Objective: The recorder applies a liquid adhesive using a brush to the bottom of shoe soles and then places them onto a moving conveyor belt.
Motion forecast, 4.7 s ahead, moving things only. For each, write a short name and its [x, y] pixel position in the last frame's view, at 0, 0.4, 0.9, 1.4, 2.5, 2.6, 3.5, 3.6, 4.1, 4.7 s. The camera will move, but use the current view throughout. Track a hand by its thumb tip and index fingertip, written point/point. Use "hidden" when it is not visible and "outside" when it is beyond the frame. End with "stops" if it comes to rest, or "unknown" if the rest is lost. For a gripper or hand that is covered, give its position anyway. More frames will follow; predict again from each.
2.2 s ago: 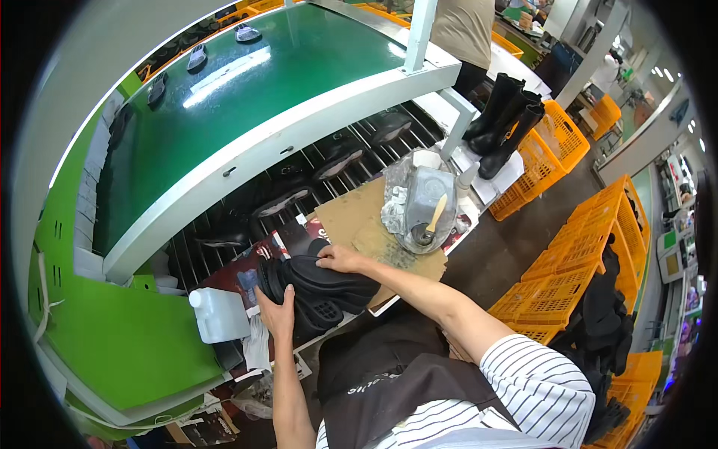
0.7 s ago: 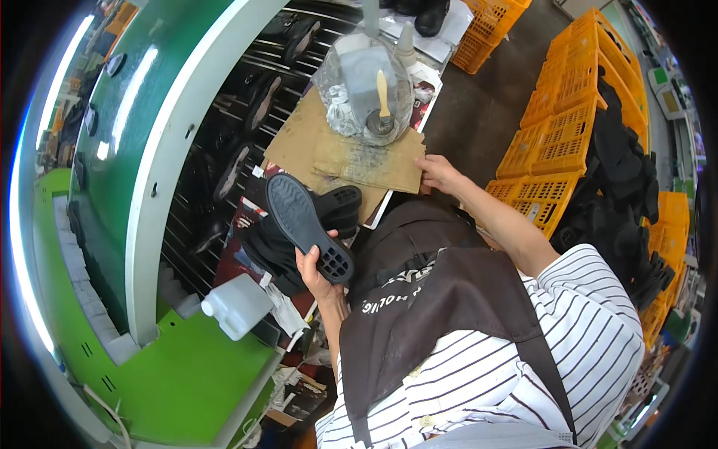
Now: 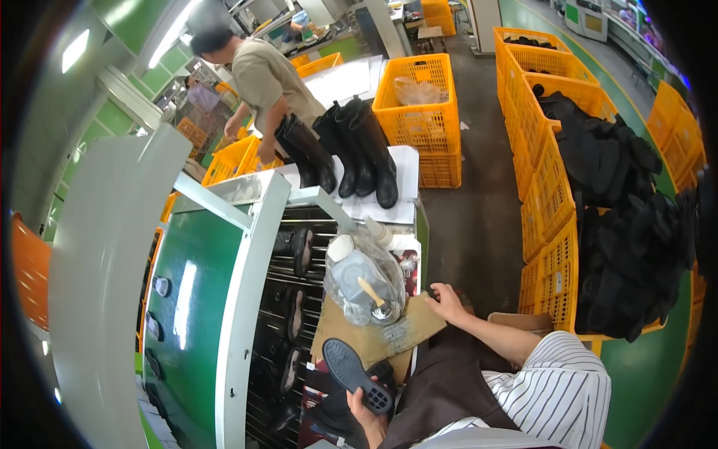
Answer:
black rubber shoe sole: [356, 375] [358, 374] [362, 386] [365, 389] [348, 407] [347, 407] [352, 396] [351, 396] [334, 390] [321, 390]
glue brush with pale handle: [372, 295] [371, 291] [384, 289] [388, 291] [398, 275] [400, 275] [402, 290] [403, 291] [405, 297] [372, 351]
left hand: [359, 390]/[357, 377] [357, 389]/[359, 377] [357, 404]/[367, 387] [360, 407]/[373, 391] [368, 408]/[341, 395] [367, 407]/[340, 394] [370, 396]/[344, 383] [369, 395]/[344, 383] [354, 385]/[329, 377] [345, 379]/[311, 371]
right hand: [426, 300]/[432, 287] [366, 296]/[359, 276] [379, 282]/[376, 273] [386, 299]/[390, 297] [390, 275]/[396, 276] [392, 273]/[399, 275] [397, 286]/[400, 288] [398, 288]/[400, 290] [400, 295]/[402, 294] [376, 351]/[376, 344]

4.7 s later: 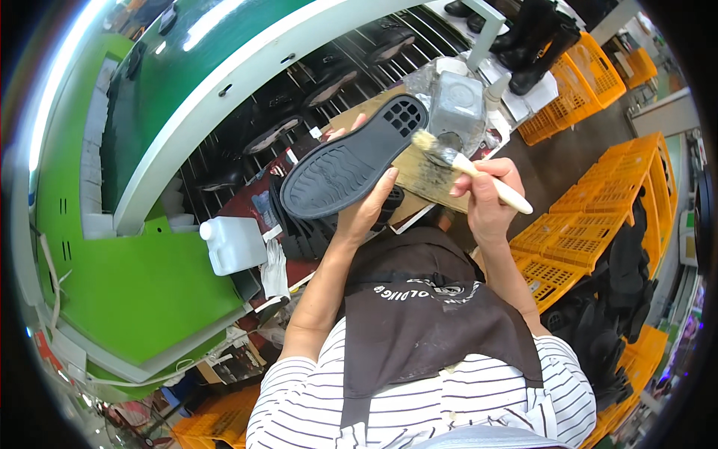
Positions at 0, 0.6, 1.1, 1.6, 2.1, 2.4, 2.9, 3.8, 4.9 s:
black rubber shoe sole: [355, 161] [379, 168] [394, 177] [399, 193] [374, 201] [363, 202] [353, 194] [375, 210] [382, 230]
glue brush with pale handle: [469, 169] [425, 186] [408, 197] [418, 162] [413, 149] [402, 171] [392, 199] [391, 224] [403, 211]
left hand: [393, 171]/[369, 128] [426, 182]/[389, 137] [431, 201]/[409, 150] [411, 233]/[412, 193] [333, 194]/[394, 202] [319, 187]/[385, 200] [313, 180]/[368, 192] [352, 181]/[390, 209] [379, 200]/[400, 225]
right hand: [478, 174]/[478, 167] [418, 187]/[424, 177] [402, 200]/[404, 192] [415, 163]/[415, 153] [411, 150]/[407, 145] [400, 173]/[392, 170] [387, 203]/[381, 201] [389, 228]/[385, 220] [411, 223]/[402, 217]

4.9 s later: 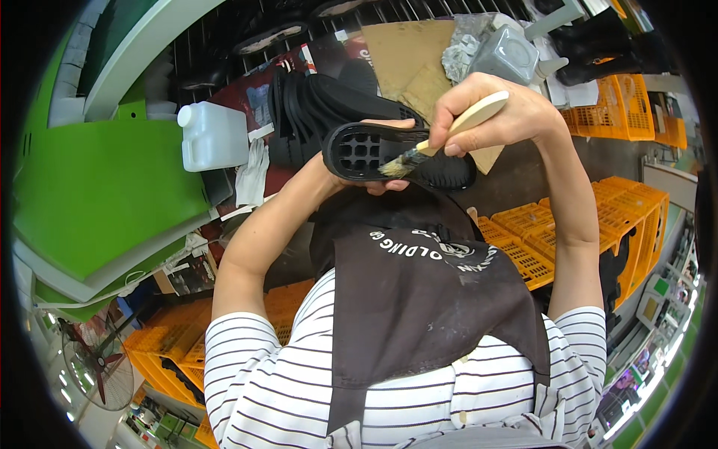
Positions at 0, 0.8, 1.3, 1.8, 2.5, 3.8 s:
black rubber shoe sole: [395, 155] [393, 139] [388, 126] [376, 125] [355, 114] [111, 22]
glue brush with pale handle: [443, 137] [481, 106] [442, 150] [428, 167] [430, 151] [451, 99]
left hand: [406, 119]/[424, 154] [365, 98]/[419, 133] [352, 99]/[404, 121] [340, 101]/[393, 117] [324, 100]/[374, 106] [94, 66]/[80, 83]
right hand: [451, 153]/[439, 144] [480, 115]/[476, 106] [441, 165]/[433, 156] [426, 176]/[419, 169] [432, 162]/[427, 155] [454, 102]/[453, 95]

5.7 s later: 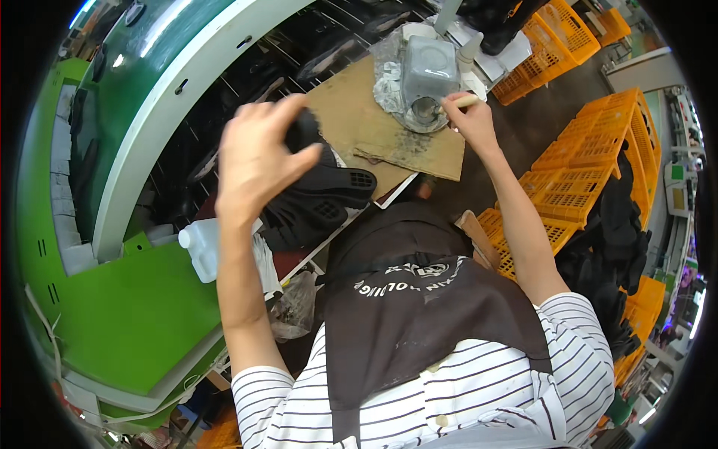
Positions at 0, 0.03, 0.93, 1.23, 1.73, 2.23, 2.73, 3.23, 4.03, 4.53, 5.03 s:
black rubber shoe sole: [298, 132] [281, 132] [269, 164] [284, 182] [277, 168] [320, 156] [339, 154] [354, 177] [330, 169] [319, 169] [296, 160]
glue brush with pale handle: [452, 104] [451, 103] [459, 109] [459, 117] [454, 119] [410, 141] [366, 172] [364, 144] [367, 102] [357, 148] [348, 182]
left hand: [313, 148]/[309, 106] [295, 146]/[285, 103] [247, 217]/[282, 162] [324, 204]/[313, 144] [331, 159]/[299, 124] [381, 134]/[335, 96] [380, 138]/[360, 102] [400, 210]/[386, 182] [308, 181]/[346, 162] [278, 178]/[326, 173] [261, 163]/[304, 139]
right hand: [442, 101]/[444, 105] [441, 101]/[444, 104] [458, 101]/[454, 106] [458, 109]/[455, 111] [453, 117]/[450, 114] [414, 144]/[413, 135] [362, 172]/[359, 165] [359, 145]/[356, 140] [363, 101]/[356, 100] [352, 154]/[347, 148] [341, 191]/[335, 182]

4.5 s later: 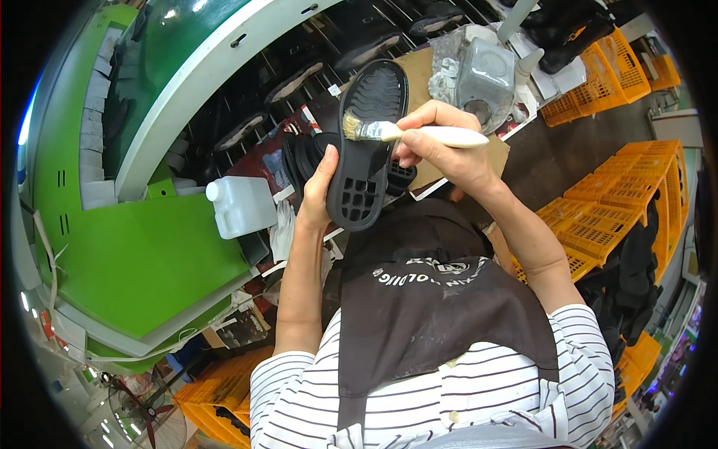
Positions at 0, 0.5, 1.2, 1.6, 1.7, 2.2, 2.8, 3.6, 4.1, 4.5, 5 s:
black rubber shoe sole: [367, 146] [347, 132] [374, 164] [385, 198] [386, 204] [386, 198] [362, 171] [358, 175] [315, 166] [142, 76] [142, 76]
black rubber shoe sole: hidden hidden hidden hidden hidden hidden hidden hidden hidden [337, 173] [354, 156]
glue brush with pale handle: [413, 132] [397, 163] [402, 182] [405, 195] [406, 195] [445, 169] [411, 162] [415, 109] [434, 146] [436, 141] [461, 130]
left hand: [325, 146]/[373, 152] [311, 127]/[358, 114] [336, 140]/[384, 148] [377, 156]/[415, 188] [385, 160]/[420, 191] [371, 160]/[412, 183] [326, 156]/[370, 174] [323, 174]/[370, 184] [273, 181]/[324, 173] [105, 113]/[123, 101] [403, 177]/[399, 149]
right hand: [407, 136]/[402, 130] [390, 170]/[384, 161] [404, 189]/[398, 179] [418, 210]/[407, 196] [422, 212]/[411, 196] [456, 184]/[449, 181] [419, 173]/[407, 169] [410, 123]/[404, 116] [439, 167]/[429, 155] [441, 145]/[432, 136] [464, 133]/[456, 125]

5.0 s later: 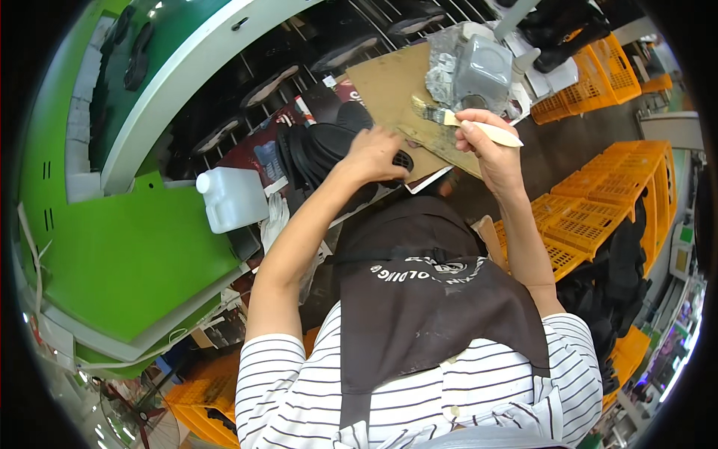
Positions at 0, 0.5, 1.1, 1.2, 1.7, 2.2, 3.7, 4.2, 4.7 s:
black rubber shoe sole: [353, 146] [375, 117] [247, 100] [262, 117] [306, 98] [373, 111] [420, 135] [409, 148] [384, 153]
glue brush with pale handle: [464, 122] [509, 109] [500, 112] [503, 115] [502, 126] [490, 134] [435, 149] [454, 97] [441, 115]
left hand: [400, 169]/[396, 140] [367, 126]/[380, 88] [217, 165]/[243, 126] [235, 174]/[262, 128] [257, 132]/[307, 103] [374, 133]/[359, 89] [456, 170]/[457, 135] [406, 199]/[417, 148] [339, 146]/[394, 150]
right hand: [468, 125]/[459, 117] [500, 103]/[498, 105] [503, 100]/[496, 110] [510, 105]/[502, 111] [502, 120]/[498, 120] [490, 138]/[488, 130] [428, 147]/[428, 140] [452, 94]/[446, 93] [434, 114]/[430, 109]

